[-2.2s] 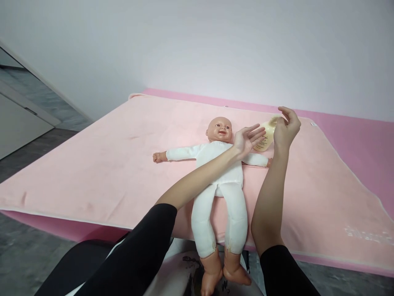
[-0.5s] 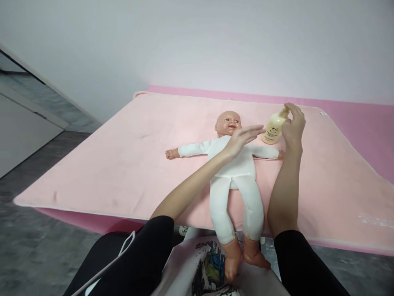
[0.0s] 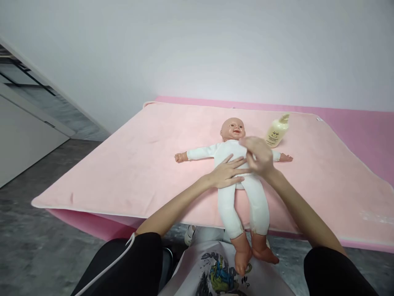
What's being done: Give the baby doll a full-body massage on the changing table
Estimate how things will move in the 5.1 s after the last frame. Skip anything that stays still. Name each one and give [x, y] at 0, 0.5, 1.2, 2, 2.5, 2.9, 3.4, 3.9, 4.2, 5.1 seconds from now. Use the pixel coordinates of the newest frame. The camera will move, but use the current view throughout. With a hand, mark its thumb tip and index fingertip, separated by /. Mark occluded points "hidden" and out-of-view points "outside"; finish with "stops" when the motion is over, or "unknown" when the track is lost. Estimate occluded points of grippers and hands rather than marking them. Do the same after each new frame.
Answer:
left hand: [244, 178]/[251, 172] [225, 160]/[232, 152] [236, 176]/[247, 173] [224, 158]/[227, 147] [237, 182]/[246, 179] [237, 169]/[243, 160] [227, 159]/[226, 148] [228, 166]/[236, 167] [237, 181]/[247, 183] [223, 158]/[230, 150]
right hand: [252, 149]/[240, 141] [235, 177]/[223, 180] [249, 156]/[250, 146] [233, 172]/[226, 162] [246, 157]/[243, 147] [243, 165]/[236, 158] [233, 171]/[226, 161] [239, 162]/[237, 151] [249, 157]/[246, 149] [236, 173]/[226, 170]

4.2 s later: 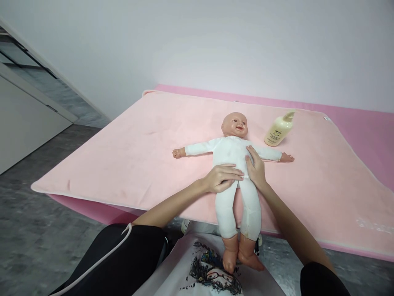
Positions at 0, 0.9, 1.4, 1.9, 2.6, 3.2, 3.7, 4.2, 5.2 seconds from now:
left hand: [233, 180]/[243, 182] [220, 155]/[228, 147] [217, 160]/[229, 155] [232, 166]/[238, 156] [227, 160]/[230, 147] [233, 172]/[243, 170] [224, 156]/[232, 148] [222, 156]/[230, 150] [231, 161]/[231, 147]
right hand: [247, 156]/[245, 147] [232, 172]/[222, 168] [237, 161]/[235, 149] [243, 157]/[242, 147] [234, 165]/[230, 153] [246, 155]/[243, 146] [237, 168]/[229, 167] [233, 166]/[227, 156] [235, 168]/[228, 168]

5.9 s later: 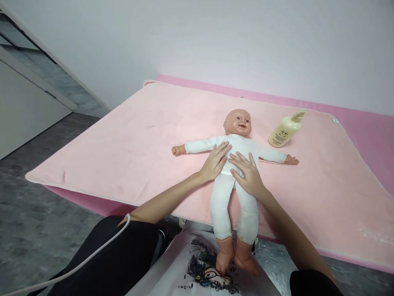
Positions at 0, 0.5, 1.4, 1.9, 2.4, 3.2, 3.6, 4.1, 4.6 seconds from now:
left hand: [227, 157]/[233, 146] [233, 174]/[249, 180] [223, 154]/[231, 146] [229, 161]/[235, 155] [230, 161]/[236, 151] [202, 145]/[197, 138] [196, 146]/[190, 138] [191, 144]/[182, 144] [188, 144]/[179, 135]
right hand: [232, 169]/[226, 160] [249, 155]/[249, 146] [226, 175]/[220, 165] [241, 156]/[244, 144] [251, 154]/[251, 146] [276, 153]/[278, 153] [286, 153]/[284, 157] [290, 154]/[291, 160] [287, 148]/[289, 153]

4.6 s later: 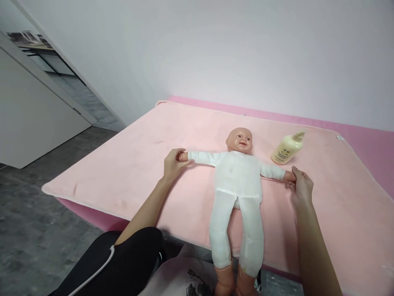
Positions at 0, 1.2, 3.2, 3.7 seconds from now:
left hand: [193, 160]/[185, 151] [192, 156]/[188, 148] [196, 154]/[190, 148] [224, 168]/[230, 157]
right hand: [291, 167]/[294, 171] [275, 170]/[296, 165] [275, 167]/[284, 162] [259, 175]/[259, 158]

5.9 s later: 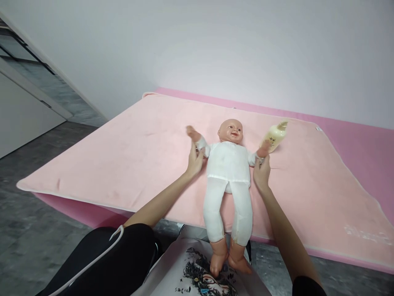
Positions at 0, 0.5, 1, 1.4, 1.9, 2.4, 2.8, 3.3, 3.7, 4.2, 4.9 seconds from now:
left hand: [203, 148]/[199, 136] [202, 146]/[200, 139] [200, 145]/[198, 138] [208, 150]/[207, 141] [212, 155]/[211, 143] [208, 152]/[209, 144] [198, 143]/[198, 139] [201, 145]/[201, 140] [213, 156]/[212, 144] [211, 156]/[211, 146] unknown
right hand: [257, 159]/[260, 151] [264, 156]/[267, 155] [269, 156]/[272, 155] [251, 160]/[252, 153] [248, 162]/[250, 152] [257, 158]/[260, 154] [266, 154]/[267, 157] [263, 155]/[263, 155] [246, 161]/[250, 155] [248, 160]/[252, 157] [257, 157]/[258, 158]

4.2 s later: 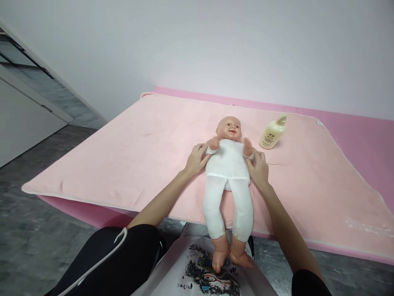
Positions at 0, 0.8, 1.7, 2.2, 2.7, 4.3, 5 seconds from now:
right hand: [248, 157]/[251, 153] [256, 154]/[257, 154] [263, 152]/[263, 154] [269, 153]/[267, 157] [253, 154]/[257, 146] [248, 147]/[250, 155] [254, 154]/[253, 150]

